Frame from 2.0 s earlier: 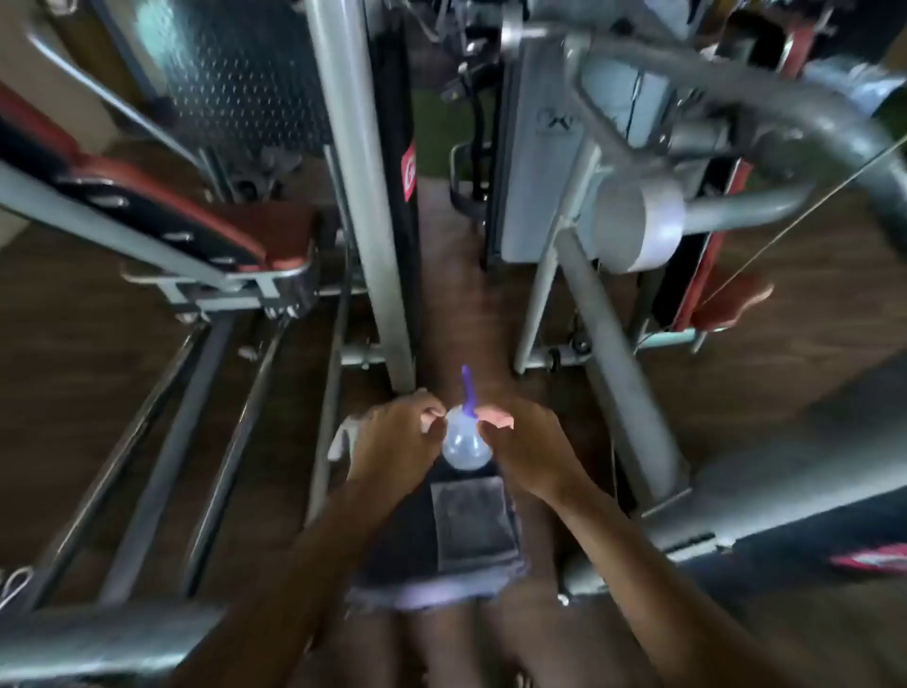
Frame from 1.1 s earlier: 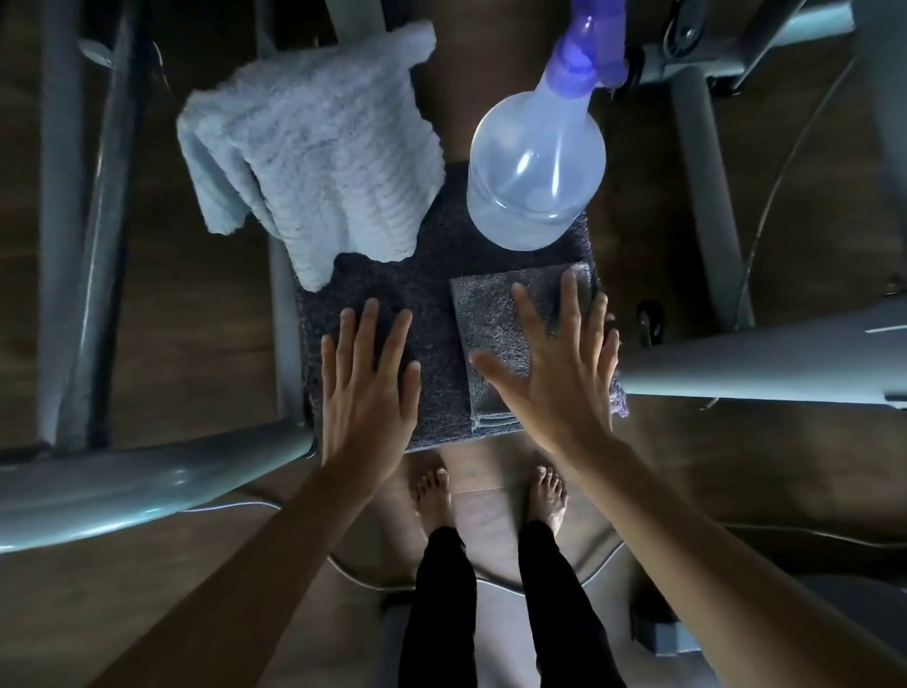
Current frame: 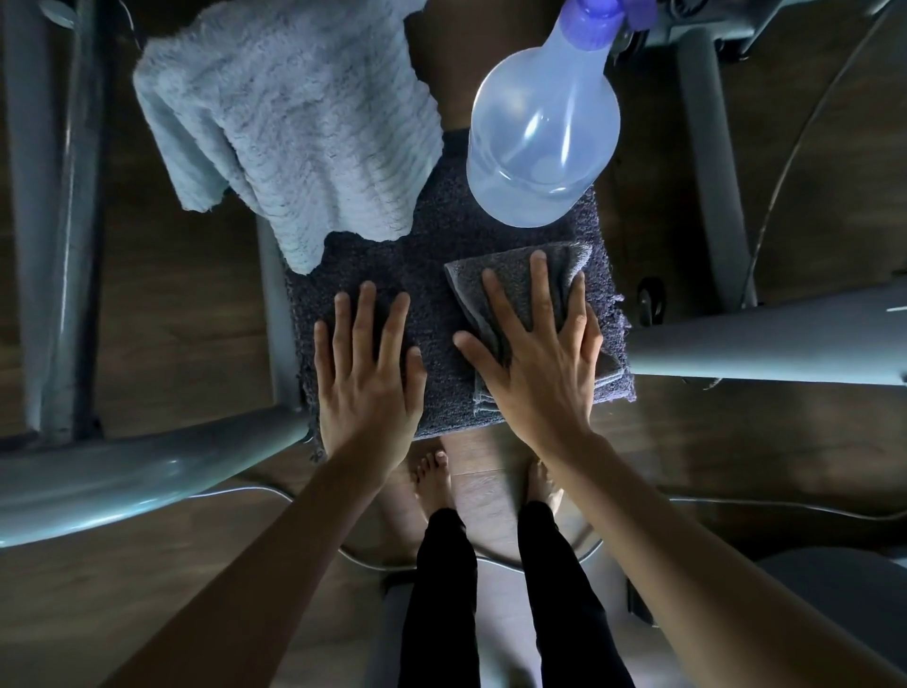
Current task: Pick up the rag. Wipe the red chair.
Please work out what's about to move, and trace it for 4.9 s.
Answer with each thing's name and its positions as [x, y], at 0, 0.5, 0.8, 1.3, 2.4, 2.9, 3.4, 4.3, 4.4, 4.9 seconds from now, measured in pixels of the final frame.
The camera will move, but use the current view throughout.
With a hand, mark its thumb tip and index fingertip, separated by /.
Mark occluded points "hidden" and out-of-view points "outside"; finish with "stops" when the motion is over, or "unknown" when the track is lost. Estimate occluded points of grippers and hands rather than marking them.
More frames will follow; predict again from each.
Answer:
small gray folded rag: [527, 321] [522, 321] [513, 315] [529, 318] outside outside outside outside outside outside
left hand: [407, 348]/[391, 296] [407, 348]/[391, 297] [408, 348]/[392, 297] [403, 360]/[400, 314] unknown
right hand: [469, 332]/[496, 272] [475, 325]/[492, 280] [483, 317]/[489, 283] [522, 320]/[523, 285] unknown

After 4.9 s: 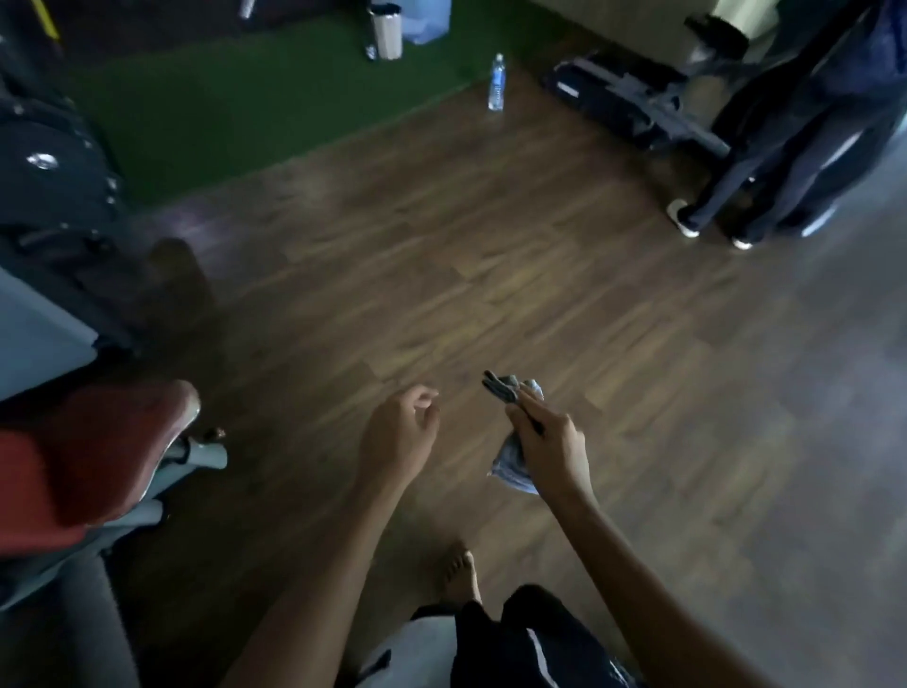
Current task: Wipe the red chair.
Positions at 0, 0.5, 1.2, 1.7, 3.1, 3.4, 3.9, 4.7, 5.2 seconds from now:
small gray folded rag: [516, 428] [304, 252] [116, 302] [163, 386] [165, 394] [173, 391] [156, 398] [149, 407] [153, 412]
left hand: [434, 406]/[437, 395] [224, 284]/[226, 280] [77, 355]/[60, 357] [136, 432]/[122, 444] [127, 451]/[106, 477] [128, 449]/[107, 476] [127, 450]/[107, 476] [131, 449]/[102, 478] [130, 450]/[99, 480]
right hand: [511, 406]/[508, 381] [296, 251]/[282, 241] [102, 307]/[84, 312] [164, 391]/[153, 397] [167, 398]/[154, 406] [180, 392]/[168, 402] [152, 408]/[140, 414] [161, 425]/[140, 431] [175, 414]/[163, 430]

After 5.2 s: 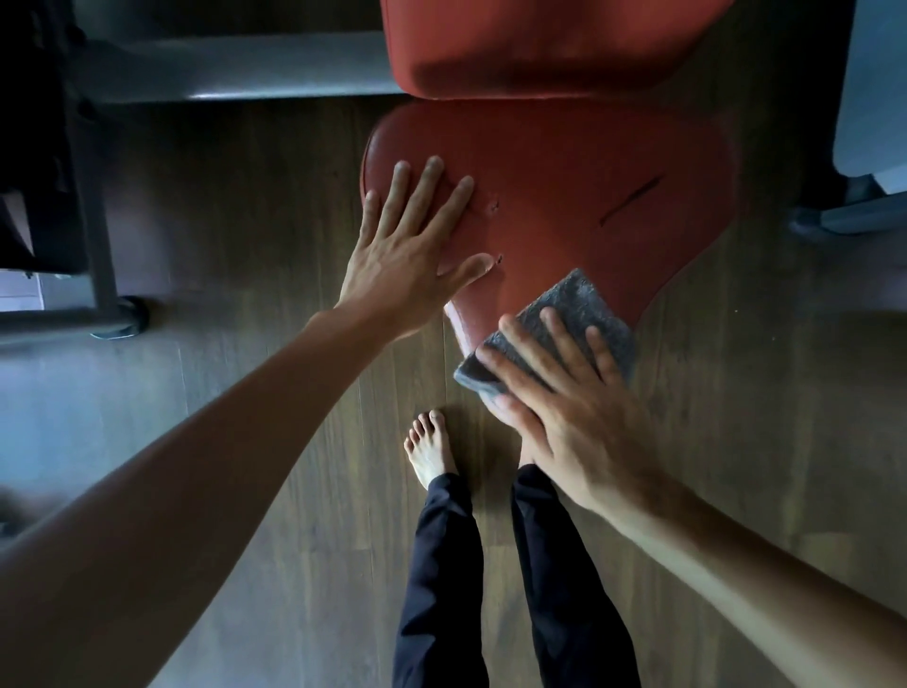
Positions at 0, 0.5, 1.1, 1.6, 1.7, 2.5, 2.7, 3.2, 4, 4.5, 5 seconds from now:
small gray folded rag: [550, 345] [610, 301] [672, 268] [707, 218] [706, 217] [697, 211] [684, 218] [684, 210] [654, 262] [665, 195] [661, 228]
left hand: [490, 259]/[464, 174] [507, 251]/[481, 163] [508, 247]/[483, 155] [510, 248]/[485, 153] [513, 245]/[484, 154] [517, 243]/[489, 153] [537, 231]/[485, 152] [556, 264]/[492, 183] [553, 265]/[490, 182] [555, 255]/[492, 176] [555, 257]/[492, 177]
right hand: [505, 391]/[494, 341] [579, 293]/[596, 249] [639, 277]/[634, 236] [679, 213]/[692, 172] [677, 206]/[689, 172] [653, 219]/[658, 179] [644, 225]/[645, 188] [637, 235]/[636, 195] [604, 292]/[601, 252] [621, 209]/[616, 166] [620, 252]/[619, 209]

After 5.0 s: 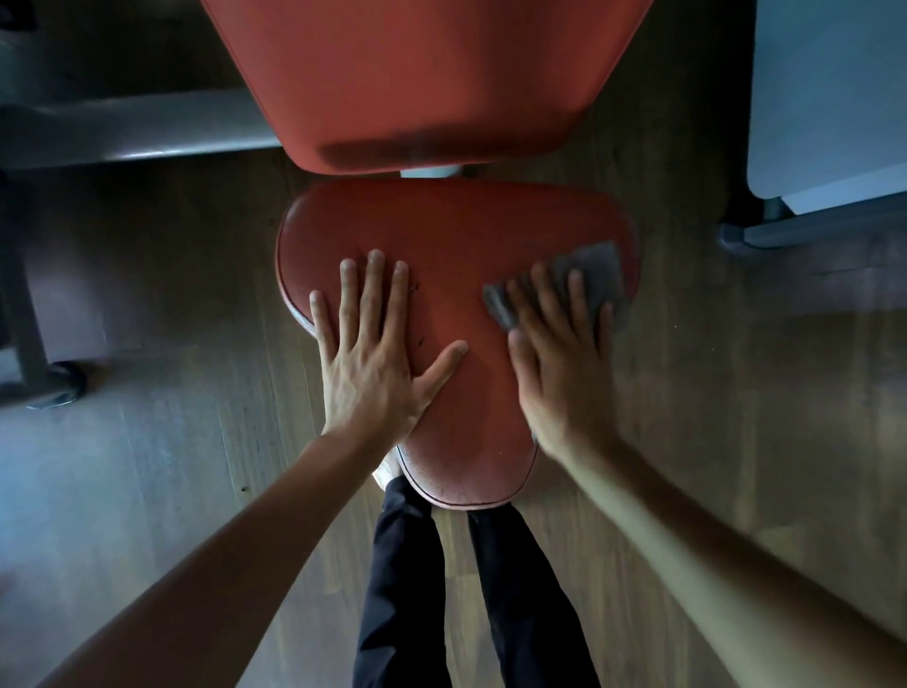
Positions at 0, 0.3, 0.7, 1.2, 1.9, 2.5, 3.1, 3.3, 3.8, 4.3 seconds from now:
small gray folded rag: [558, 301] [564, 295] [554, 339] [561, 300] [542, 248] [522, 263] [464, 394] [464, 377] [444, 369] [429, 352]
left hand: [458, 338]/[392, 262] [456, 338]/[390, 262] [459, 341]/[392, 264] [459, 331]/[391, 257] [452, 332]/[385, 259] [549, 254]/[509, 197] [484, 393]/[457, 337] [503, 367]/[458, 315] [479, 362]/[429, 311] [465, 343]/[408, 292]
right hand: [521, 327]/[521, 281] [521, 315]/[525, 271] [515, 369]/[517, 325] [516, 319]/[518, 274] [469, 243]/[472, 195] [575, 215]/[559, 201] [530, 257]/[538, 193] [481, 252]/[488, 196] [487, 255]/[494, 198] [497, 255]/[507, 199]

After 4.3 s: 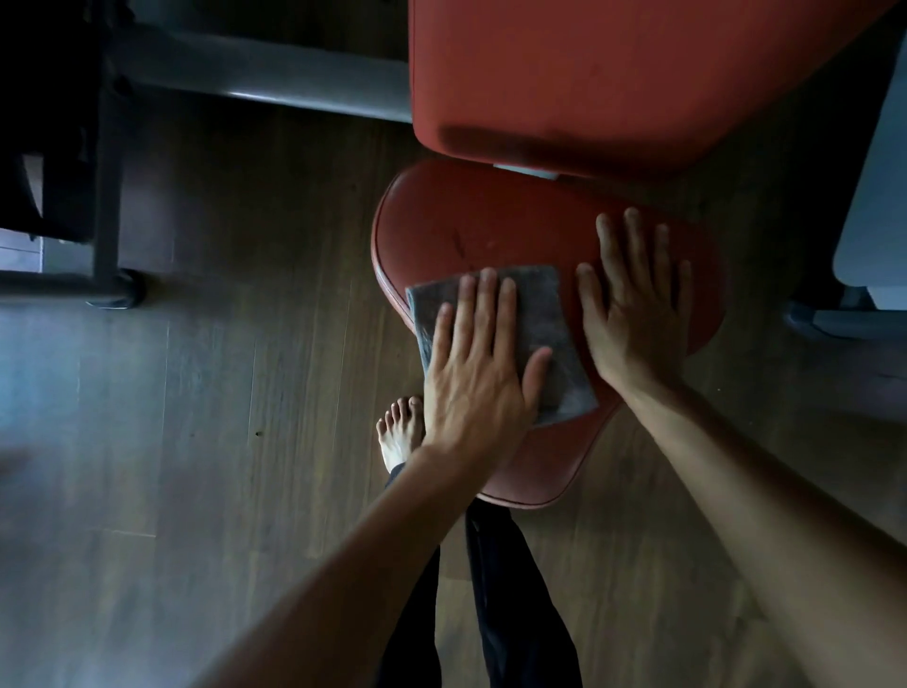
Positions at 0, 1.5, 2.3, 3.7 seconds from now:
small gray folded rag: [499, 345] [457, 242] [472, 286] [456, 269]
left hand: [538, 346]/[495, 282] [495, 252]/[451, 191] [517, 290]/[468, 229] [489, 292]/[485, 224]

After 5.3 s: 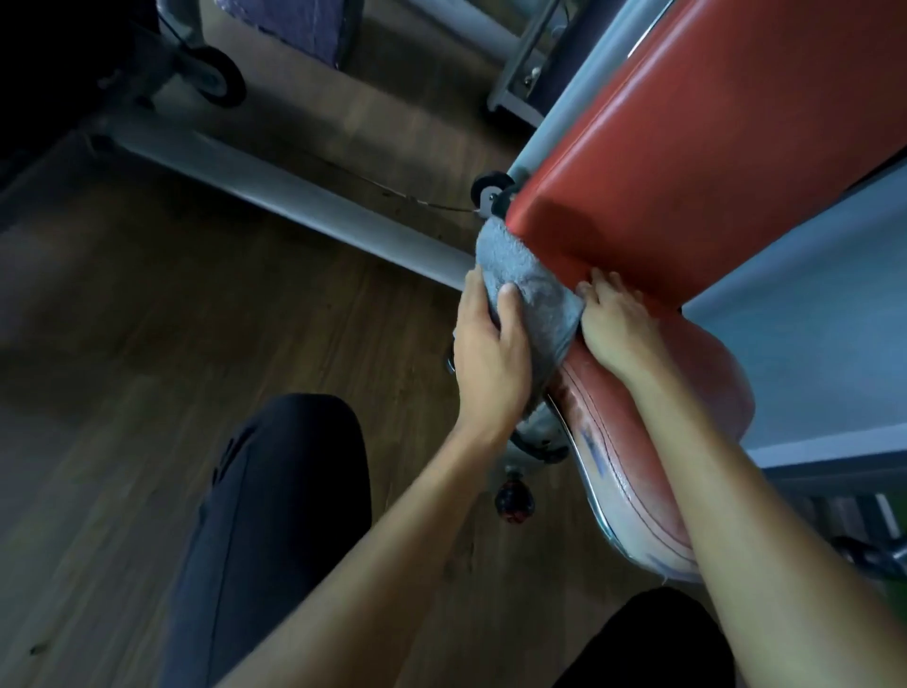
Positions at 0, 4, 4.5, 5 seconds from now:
small gray folded rag: [524, 301] hidden hidden [652, 498]

